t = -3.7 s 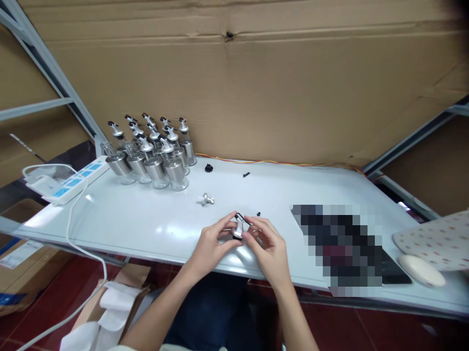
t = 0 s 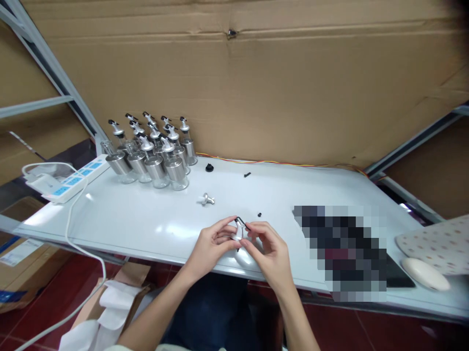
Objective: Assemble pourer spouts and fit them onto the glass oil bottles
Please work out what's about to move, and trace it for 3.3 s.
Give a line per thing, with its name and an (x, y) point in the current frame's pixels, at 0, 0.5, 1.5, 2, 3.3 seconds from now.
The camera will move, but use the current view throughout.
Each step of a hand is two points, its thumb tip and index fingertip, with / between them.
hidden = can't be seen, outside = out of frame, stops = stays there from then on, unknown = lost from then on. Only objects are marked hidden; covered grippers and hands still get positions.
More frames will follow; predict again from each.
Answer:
silver pourer spout with black stopper: (240, 234) (238, 232) (245, 224) (249, 224) (249, 201)
glass oil bottle with steel sleeve: (138, 165) (138, 165) (136, 165) (168, 207) (243, 233)
left hand: (241, 244)/(237, 218) (239, 241)/(236, 218) (138, 152)/(129, 139) (166, 193)/(155, 177) (253, 234)/(245, 195)
right hand: (243, 238)/(245, 228) (238, 241)/(241, 230) (250, 228)/(248, 215) (255, 228)/(245, 225) (257, 216)/(247, 204)

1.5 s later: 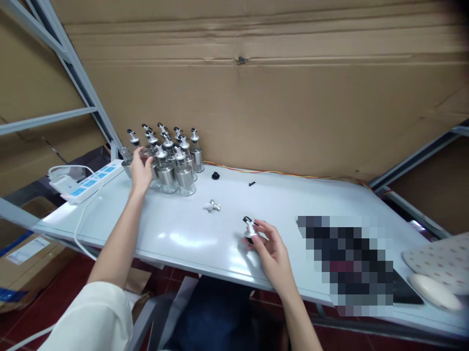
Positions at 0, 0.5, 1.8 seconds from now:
silver pourer spout with black stopper: (250, 230) (254, 231) (256, 207)
glass oil bottle with steel sleeve: (149, 170) (179, 210) (250, 236)
left hand: (152, 158)/(144, 146) (178, 197)/(168, 181) (259, 238)/(252, 201)
right hand: (255, 234)/(254, 222) (261, 234)/(250, 232) (262, 221)/(254, 209)

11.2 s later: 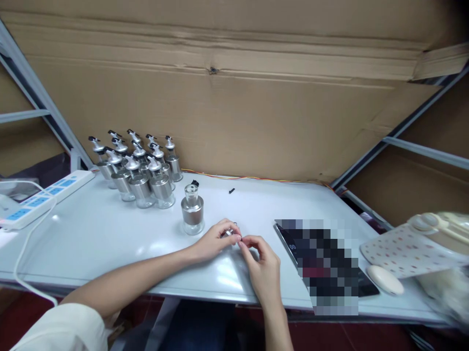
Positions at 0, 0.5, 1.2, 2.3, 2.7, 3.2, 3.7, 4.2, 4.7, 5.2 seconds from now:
silver pourer spout: (231, 232) (232, 234) (233, 235) (235, 236) (236, 239) (237, 241) (236, 243) (244, 238) (243, 241) (250, 247)
black ribbed stopper: (195, 183) (195, 183) (195, 183) (195, 183) (195, 183) (195, 183) (195, 183) (195, 183) (195, 183) (205, 187)
glass oil bottle with steel sleeve: (193, 212) (193, 212) (193, 212) (193, 212) (193, 212) (193, 212) (193, 212) (193, 212) (183, 201) (177, 195)
left hand: (241, 237)/(240, 239) (242, 239)/(241, 241) (238, 237)/(238, 233) (242, 242)/(245, 231) (245, 245)/(242, 239) (245, 243)/(241, 239) (242, 239)/(236, 236) (244, 237)/(247, 228) (219, 194)/(212, 180) (206, 191)/(208, 180)
right hand: (242, 242)/(241, 243) (242, 244)/(241, 244) (249, 242)/(249, 241) (248, 243)/(248, 241) (248, 242)/(246, 240) (247, 243)/(246, 239) (233, 251)/(241, 236) (239, 244)/(246, 231) (239, 245)/(245, 232) (241, 244)/(248, 241)

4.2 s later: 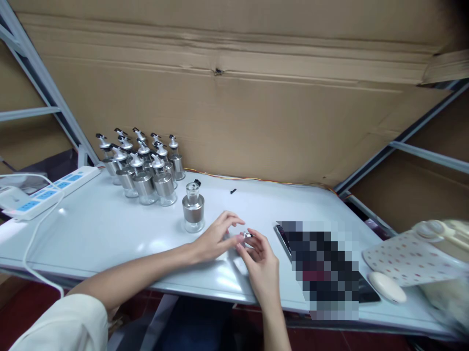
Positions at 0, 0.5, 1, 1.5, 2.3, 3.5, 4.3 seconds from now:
silver pourer spout: (243, 238) (242, 240) (248, 247) (258, 242) (250, 242) (243, 241) (238, 247)
black ribbed stopper: (197, 182) (197, 182) (206, 186) (238, 230) (243, 241) (240, 237) (238, 243)
glass oil bottle with steel sleeve: (193, 210) (184, 200) (178, 193) stops
left hand: (243, 236)/(247, 227) (220, 194)/(214, 180) (207, 190)/(209, 179) (233, 235)/(238, 226) (232, 245)/(239, 244) (238, 244)/(240, 239) (239, 250)/(236, 240)
right hand: (238, 243)/(246, 231) (238, 244)/(244, 232) (240, 243)/(247, 241) (258, 238)/(254, 232) (247, 243)/(245, 235) (243, 242)/(243, 235) (237, 248)/(235, 239)

